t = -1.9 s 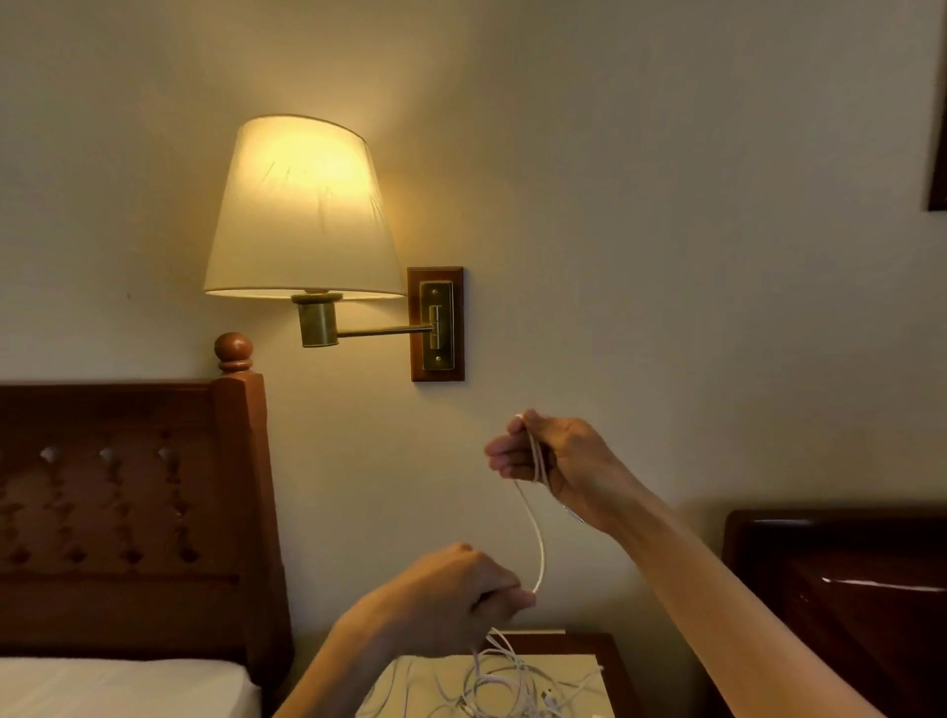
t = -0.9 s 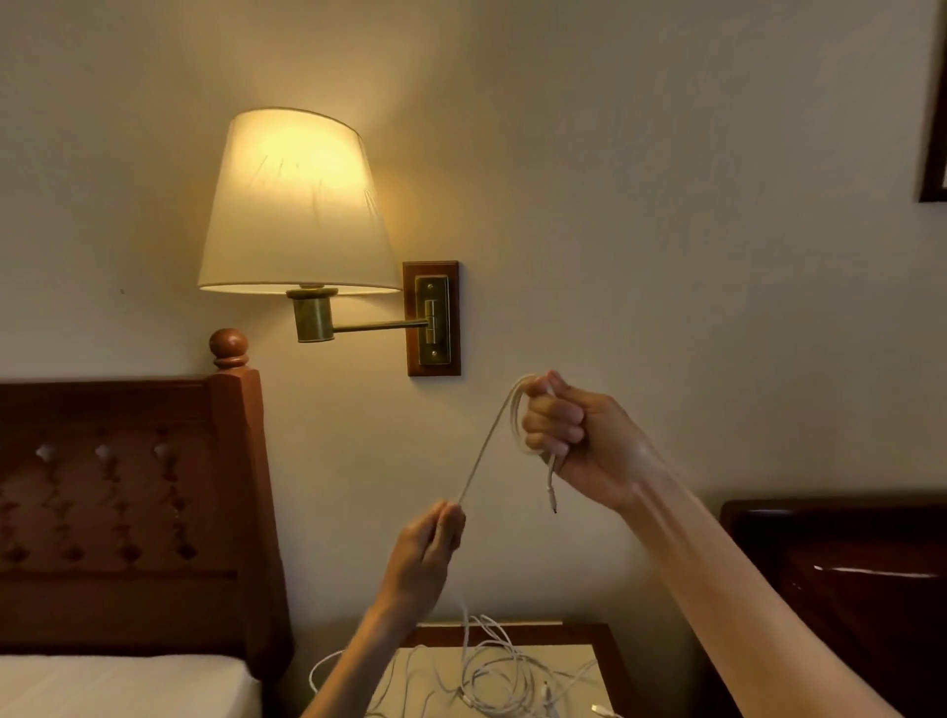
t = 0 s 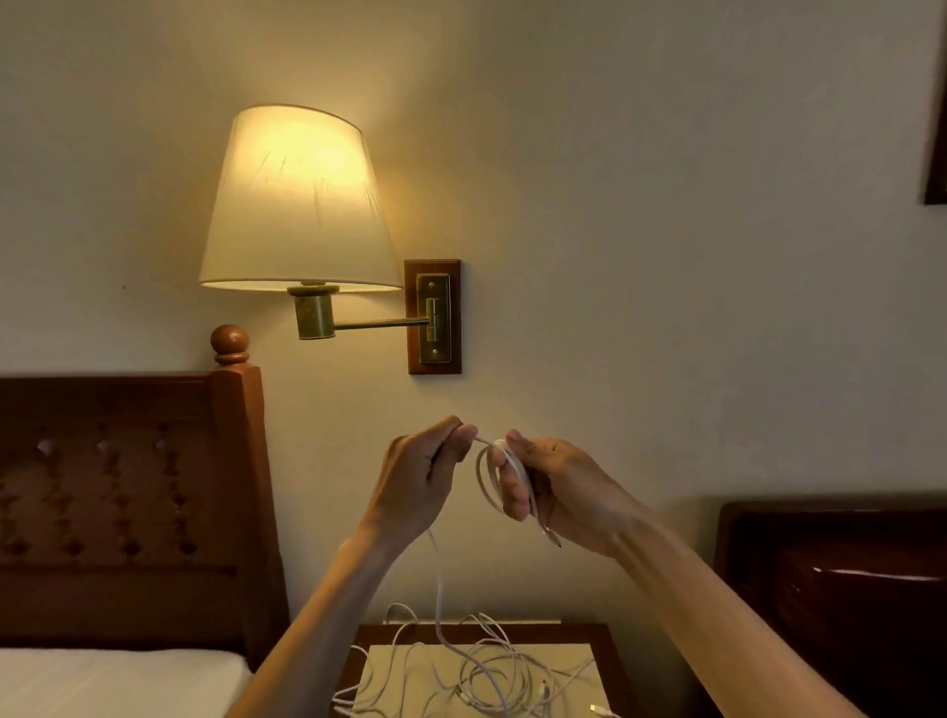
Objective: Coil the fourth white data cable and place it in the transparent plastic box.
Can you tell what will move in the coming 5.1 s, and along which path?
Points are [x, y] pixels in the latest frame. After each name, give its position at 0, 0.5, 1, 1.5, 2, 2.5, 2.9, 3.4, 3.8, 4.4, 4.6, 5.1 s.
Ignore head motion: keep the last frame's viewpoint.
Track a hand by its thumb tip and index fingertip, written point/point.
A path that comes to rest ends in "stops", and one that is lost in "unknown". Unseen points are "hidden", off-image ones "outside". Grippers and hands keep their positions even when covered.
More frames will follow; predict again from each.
white data cable: [500, 471] [546, 421] [536, 472] [559, 405] [544, 463] [540, 434] [541, 455] [521, 507] [529, 463] [533, 488] [521, 499] [516, 504]
left hand: [471, 427]/[467, 455] [543, 526]/[516, 572] [516, 429]/[507, 458] [509, 511]/[515, 547] [536, 457]/[531, 470] [485, 470]/[489, 503] [547, 540]/[522, 577] [509, 477]/[488, 496] [482, 528]/[488, 559] [533, 513]/[506, 557] [517, 469]/[496, 507] [471, 490]/[488, 487]
right hand: [510, 432]/[490, 471] [544, 376]/[528, 397] [526, 433]/[515, 477] [578, 360]/[573, 377] [527, 427]/[520, 468] [557, 391]/[555, 414] [530, 416]/[520, 447] [515, 467]/[513, 513] [545, 421]/[538, 445] [522, 450]/[511, 484] [506, 463]/[502, 507] [525, 467]/[534, 498]

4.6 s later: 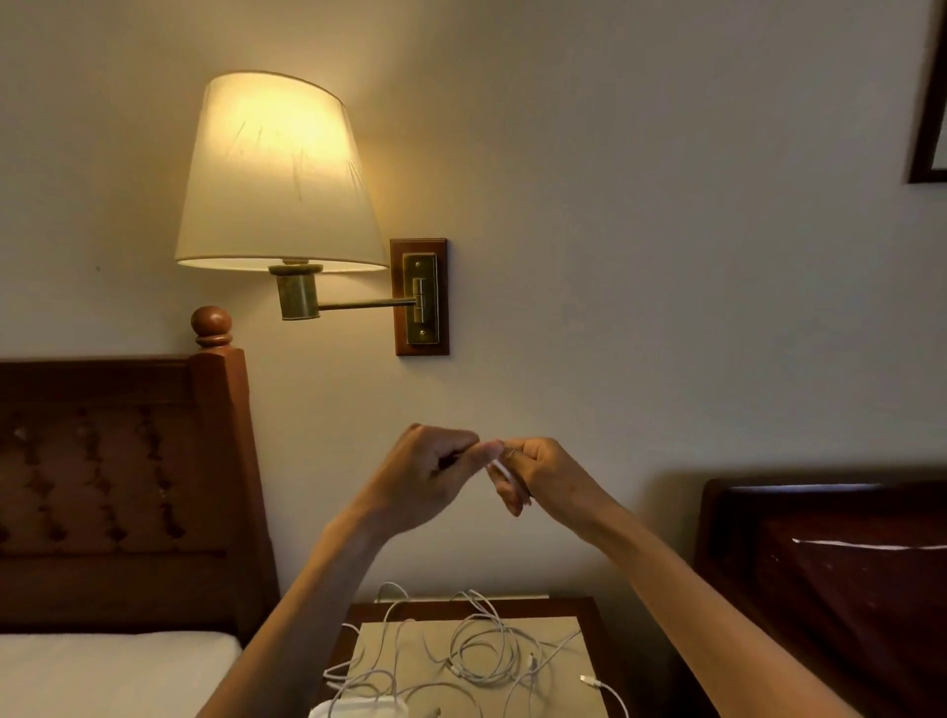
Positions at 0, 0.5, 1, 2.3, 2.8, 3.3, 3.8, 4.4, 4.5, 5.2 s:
white data cable: [507, 475] [502, 481] [482, 486] [471, 460] [465, 462] [458, 472] [453, 462] [464, 470] [459, 469] [455, 472]
left hand: [503, 446]/[482, 484] [458, 468]/[474, 465] [451, 452]/[460, 443] [481, 472]/[476, 462] [476, 511]/[464, 505] [459, 486]/[468, 487] [427, 423]/[451, 464] [438, 438]/[473, 461] [433, 434]/[470, 461] [421, 431]/[449, 469]
right hand: [492, 441]/[489, 484] [512, 444]/[520, 474] [488, 444]/[494, 476] [492, 408]/[476, 445] [476, 411]/[465, 448] [461, 415]/[446, 445] [478, 455]/[468, 459] [478, 451]/[478, 446] [468, 468]/[476, 463] [469, 505]/[482, 475]

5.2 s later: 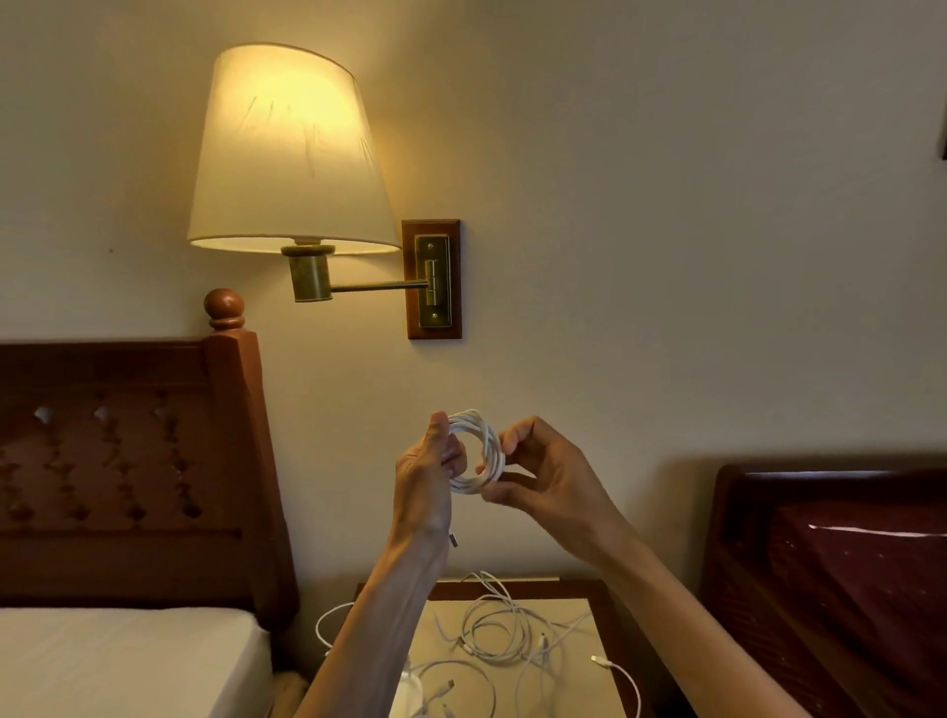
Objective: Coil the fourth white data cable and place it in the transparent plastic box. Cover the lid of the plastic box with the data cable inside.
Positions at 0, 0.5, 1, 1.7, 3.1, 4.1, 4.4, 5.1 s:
white data cable: [473, 452] [485, 478] [514, 679] outside outside stops
white plastic lid: [407, 696] [407, 696] [407, 696] [407, 696] [407, 696] [357, 688] [345, 649] [525, 707]
left hand: [439, 411]/[467, 449] [446, 445]/[486, 465] [516, 661]/[520, 652] outside [375, 687]/outside [322, 714]/[321, 709] [337, 623]/[330, 611] [474, 663]/[478, 639]
right hand: [487, 485]/[500, 455] [496, 495]/[497, 470] [507, 644]/[492, 633] outside outside [414, 700]/outside [443, 710]/outside [563, 707]/[587, 641]

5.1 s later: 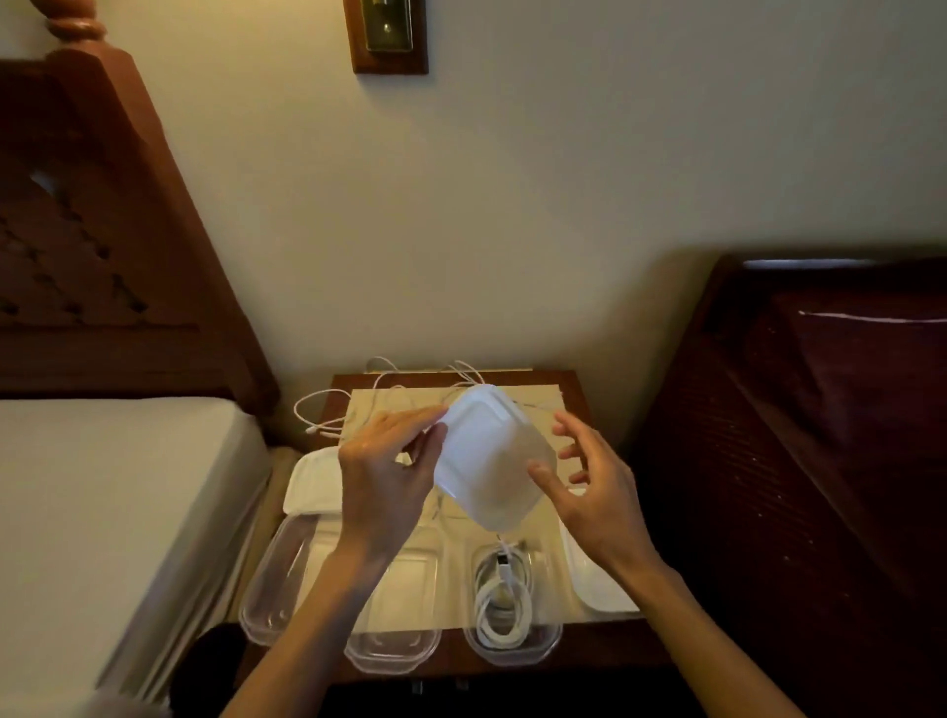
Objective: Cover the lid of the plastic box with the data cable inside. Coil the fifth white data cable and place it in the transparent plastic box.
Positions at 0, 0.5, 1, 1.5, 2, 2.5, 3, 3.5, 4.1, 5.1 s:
white plastic lid: [490, 456] [506, 593] [507, 588] [509, 587] [512, 584] [530, 543] [531, 545] [526, 539] [526, 539] hidden
transparent plastic box: [511, 605] [511, 605] [511, 605] [508, 610] [511, 605] [530, 564] [532, 564] [526, 552] [526, 552] hidden
grayish-white data cable: [426, 470] [426, 470] [426, 470] [426, 470] [426, 470] [426, 470] [426, 470] [463, 480] [466, 315] [497, 91]
left hand: [440, 427]/[444, 406] [476, 536]/[486, 506] [488, 576]/[481, 551] [491, 565]/[483, 534] [519, 578]/[510, 537] [557, 545]/[547, 495] [521, 516]/[523, 495] [441, 499]/[430, 493] [444, 313]/[452, 300] [385, 23]/[396, 27]
right hand: [529, 461]/[557, 408] [543, 569]/[533, 533] [540, 605]/[533, 566] [540, 588]/[532, 547] [585, 547]/[580, 506] [593, 543]/[591, 516] [577, 506]/[566, 485] [499, 460]/[507, 463] [462, 272]/[464, 277] [602, 64]/[596, 96]

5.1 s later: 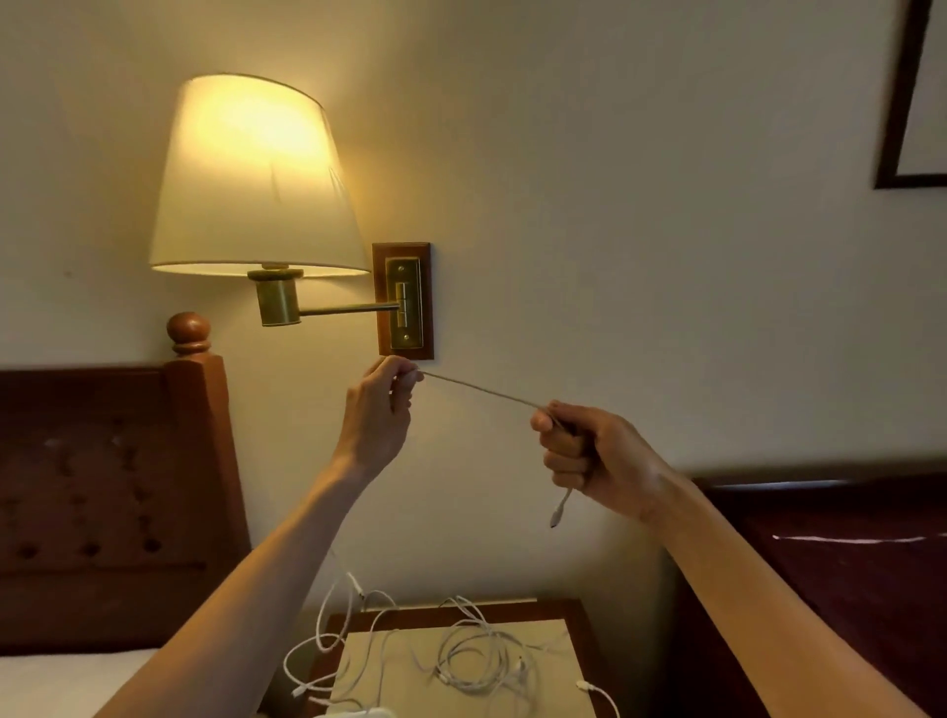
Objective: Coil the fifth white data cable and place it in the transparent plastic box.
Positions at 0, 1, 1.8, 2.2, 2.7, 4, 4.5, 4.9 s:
grayish-white data cable: [485, 391] [557, 370] [489, 405] [535, 429] [500, 462] [509, 486] [546, 413] [529, 447]
left hand: [412, 373]/[418, 373] [542, 421]/[521, 460] [437, 409]/[433, 450] [533, 556]/[493, 586] [474, 407]/[476, 424] [481, 436]/[476, 446] [401, 435]/[398, 459] [535, 549]/[490, 583]
right hand: [549, 405]/[546, 432] [537, 312]/[505, 338] [512, 373]/[509, 384] [531, 372]/[505, 386] [497, 425]/[465, 461] [502, 443]/[477, 482] [562, 365]/[563, 379] [519, 393]/[497, 421]

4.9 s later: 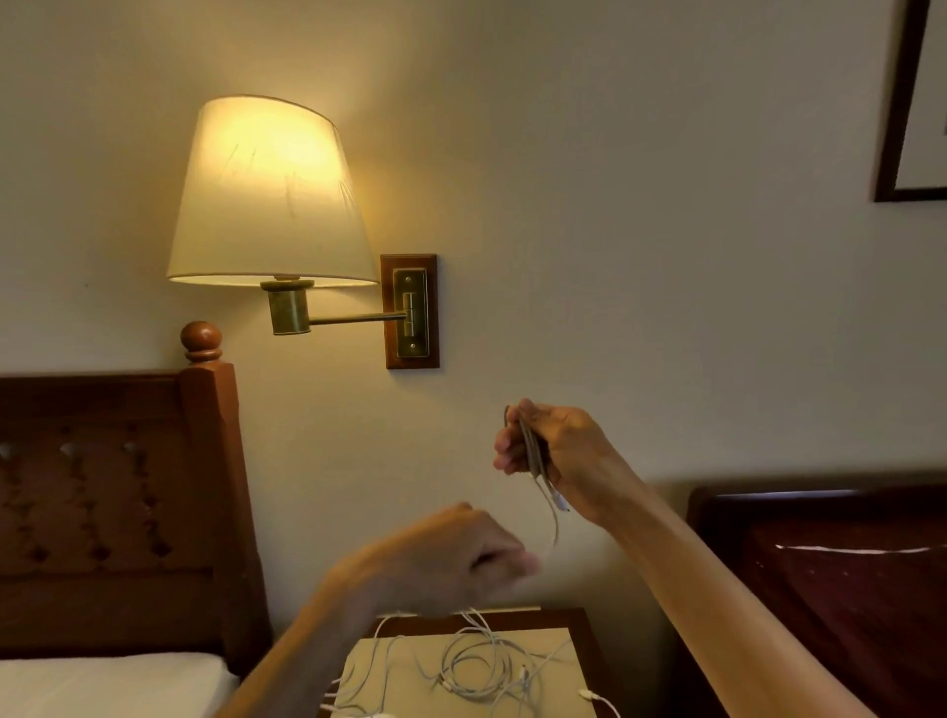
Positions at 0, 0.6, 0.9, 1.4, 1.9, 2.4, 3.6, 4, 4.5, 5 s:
grayish-white data cable: [533, 452] [514, 491] [499, 495] [491, 487] [495, 503] [494, 471] [481, 463] [480, 459] [487, 473] [465, 469]
left hand: [538, 552]/[494, 584] [463, 475]/[470, 483] [452, 459]/[472, 448] [455, 453]/[467, 439] [482, 485]/[492, 481] [492, 461]/[510, 453] [457, 499]/[472, 542] [454, 481]/[478, 440] [473, 418]/[503, 445] [445, 431]/[468, 473]
right hand: [524, 399]/[502, 426] [505, 441]/[509, 485] [499, 452]/[508, 473] [496, 445]/[504, 464] [496, 459]/[502, 478] [502, 428]/[497, 458] [466, 400]/[480, 441] [480, 406]/[479, 443] [484, 407]/[466, 436] [509, 453]/[499, 455]

